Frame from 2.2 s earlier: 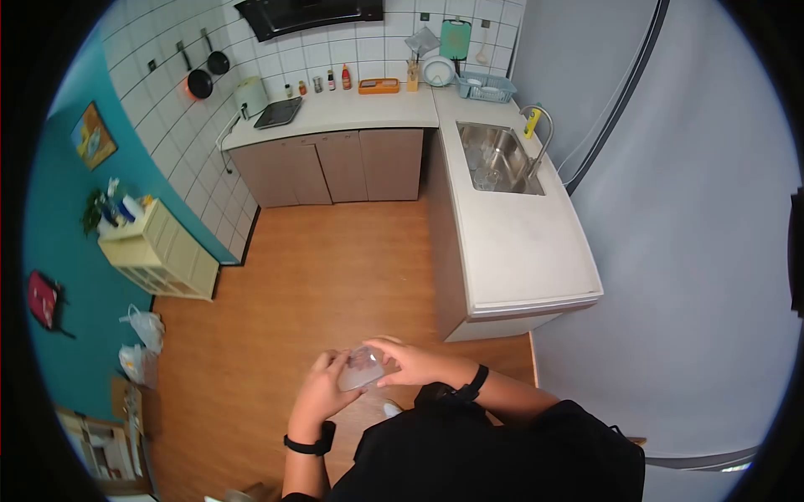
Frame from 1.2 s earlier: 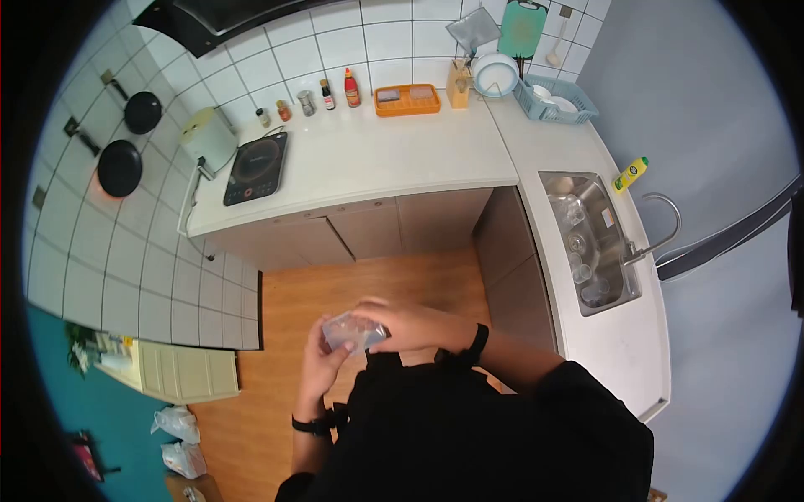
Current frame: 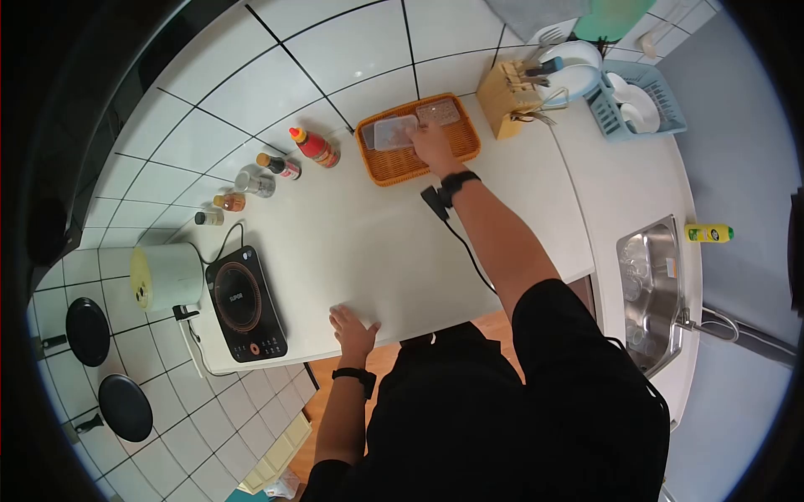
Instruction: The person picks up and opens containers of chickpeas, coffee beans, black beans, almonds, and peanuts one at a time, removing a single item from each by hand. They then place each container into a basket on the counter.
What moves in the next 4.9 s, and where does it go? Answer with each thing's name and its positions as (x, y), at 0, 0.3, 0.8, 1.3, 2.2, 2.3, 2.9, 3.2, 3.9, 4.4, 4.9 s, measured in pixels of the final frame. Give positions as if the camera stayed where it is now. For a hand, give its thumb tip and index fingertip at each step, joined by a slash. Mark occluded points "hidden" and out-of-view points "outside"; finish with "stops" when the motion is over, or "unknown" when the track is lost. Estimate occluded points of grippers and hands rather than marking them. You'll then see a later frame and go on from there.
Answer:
clear plastic box of coffee beans: (396, 132) (381, 129) (378, 129) (378, 129) hidden hidden hidden hidden hidden hidden hidden
clear plastic box of chickpeas: (438, 113) (438, 113) (438, 113) (433, 116) (373, 129) (374, 131) (372, 135) (372, 135) hidden hidden hidden
right hand: (409, 129)/(415, 128) (390, 128)/(399, 122) (385, 129)/(395, 127) (422, 128)/(434, 109) (362, 148)/(373, 122) (362, 149)/(373, 123) (366, 253)/(366, 247) (398, 375)/(399, 370) (343, 449)/(346, 447) outside outside

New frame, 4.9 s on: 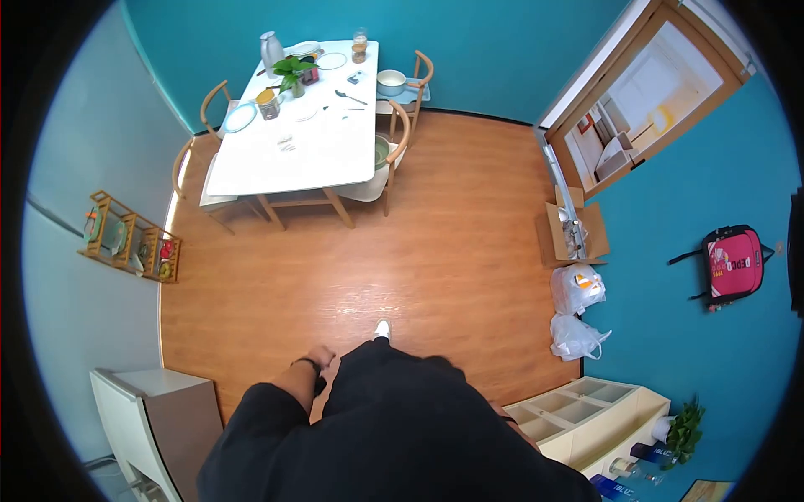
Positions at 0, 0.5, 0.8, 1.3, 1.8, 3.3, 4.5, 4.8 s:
clear plastic box of black beans: (356, 78) (356, 78) (356, 78) (356, 78) (356, 78) (419, 75) (438, 65) (438, 65)
left hand: (334, 354)/(331, 360) (391, 218)/(388, 223) (404, 196)/(403, 205) (400, 162)/(402, 169) (400, 153)/(402, 159) (448, 27)/(436, 35) (478, 17)/(479, 15) (478, 15)/(479, 11)
right hand: (481, 406)/(475, 411) (515, 296)/(515, 301) (537, 200)/(537, 204) (489, 111)/(488, 115) (414, 75)/(416, 76) (437, 25)/(430, 26) (472, 14)/(460, 3) (471, 14)/(458, 2)

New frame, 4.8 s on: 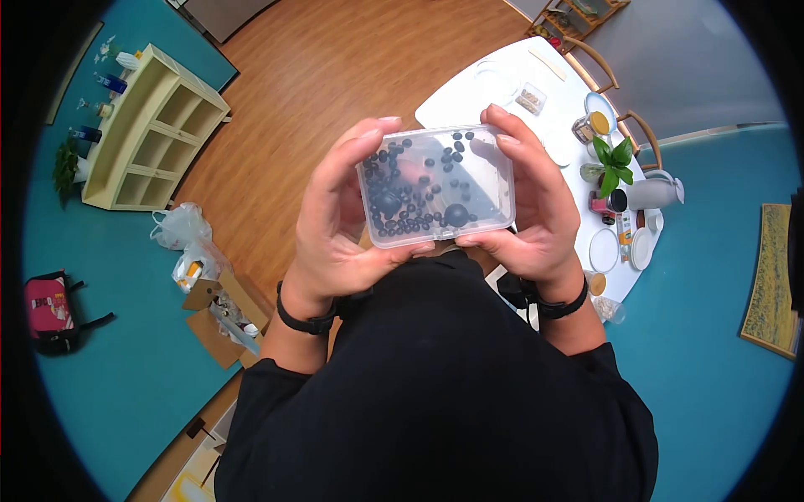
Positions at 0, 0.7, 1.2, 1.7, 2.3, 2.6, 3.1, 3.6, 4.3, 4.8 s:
clear plastic box of black beans: (436, 184) (440, 182) (436, 177) (445, 181) (481, 186) (488, 199) (464, 180) (456, 185) (471, 206) (470, 200)
left hand: (429, 250)/(383, 131) (442, 244)/(408, 137) (442, 239)/(404, 132) (443, 236)/(418, 136) (495, 221)/(509, 135) (511, 229)/(529, 150) (502, 222)/(509, 137) (489, 224)/(485, 143) (493, 248)/(471, 135) (485, 232)/(461, 123)
right hand: (454, 242)/(495, 134) (467, 238)/(509, 133) (465, 234)/(507, 133) (478, 226)/(516, 138) (522, 225)/(581, 165) (532, 231)/(582, 179) (522, 219)/(537, 174) (511, 224)/(515, 190) (566, 144)/(573, 118) (516, 196)/(516, 182)

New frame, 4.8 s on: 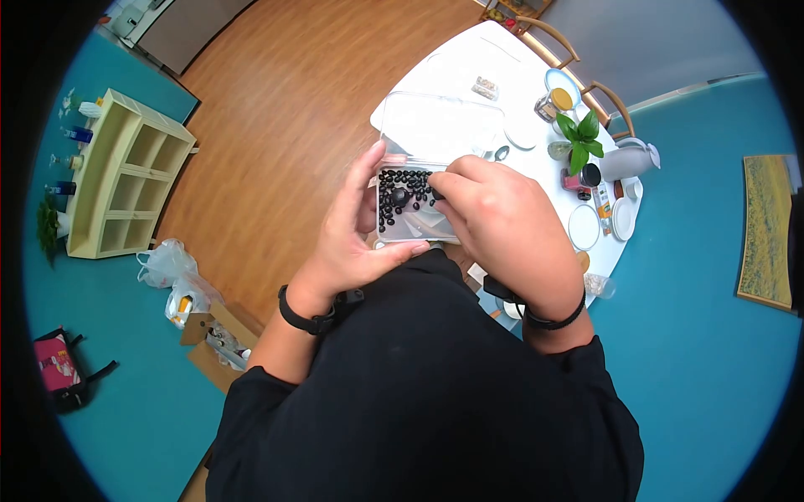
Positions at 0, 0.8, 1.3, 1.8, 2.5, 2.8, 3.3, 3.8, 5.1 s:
clear plastic box of black beans: (425, 205) (414, 196) (408, 190) (408, 192) (419, 184) (417, 184) (414, 186) (431, 152) (400, 159)
right hand: (452, 205)/(448, 189) (515, 138)/(490, 169) (450, 210)/(450, 181) (447, 226)/(433, 192) (444, 191)/(443, 140) (438, 196)/(446, 144) (421, 220)/(431, 177) (447, 171)/(455, 147) (433, 182)/(415, 167)

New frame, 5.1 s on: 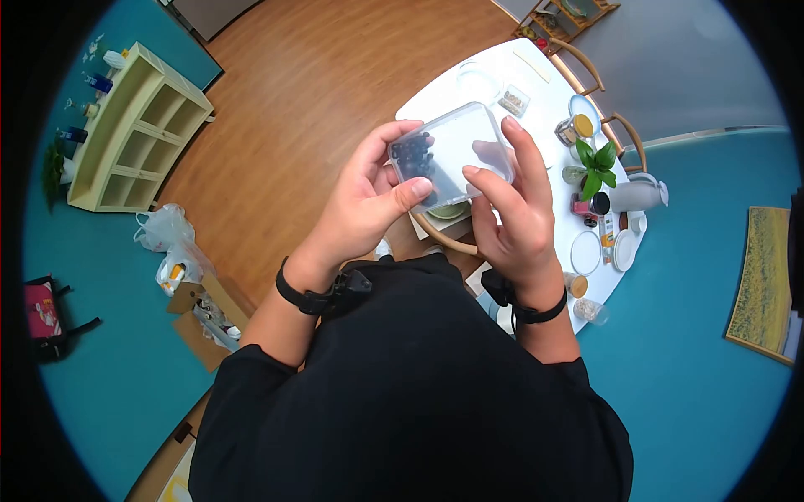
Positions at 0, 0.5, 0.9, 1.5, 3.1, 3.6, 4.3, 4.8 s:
clear plastic box of black beans: (451, 157) (457, 179) (508, 187) (447, 115) outside outside outside outside
left hand: (428, 181)/(419, 123) (449, 198)/(437, 130) (517, 222)/(505, 141) (447, 168)/(417, 78) outside outside unknown
right hand: (477, 185)/(469, 167) (486, 203)/(492, 174) (541, 221)/(537, 200) (488, 135)/(488, 108) outside outside unknown

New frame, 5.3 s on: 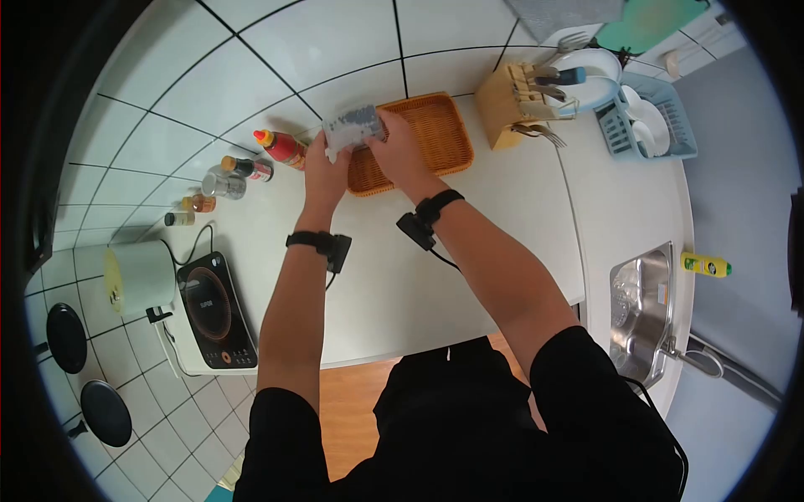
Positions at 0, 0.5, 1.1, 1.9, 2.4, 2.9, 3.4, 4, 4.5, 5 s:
left hand: (350, 149)/(332, 129) (348, 147)/(325, 124) (346, 146)/(331, 126) (347, 310)/(342, 302) (456, 469)/(459, 468) (470, 484)/(474, 481) (483, 499)/(484, 498) outside outside outside
right hand: (368, 139)/(375, 116) (365, 138)/(369, 108) (368, 136)/(371, 114) (466, 246)/(464, 244) (425, 386)/(422, 379) (393, 467)/(395, 466) (366, 492)/(367, 493) outside outside outside

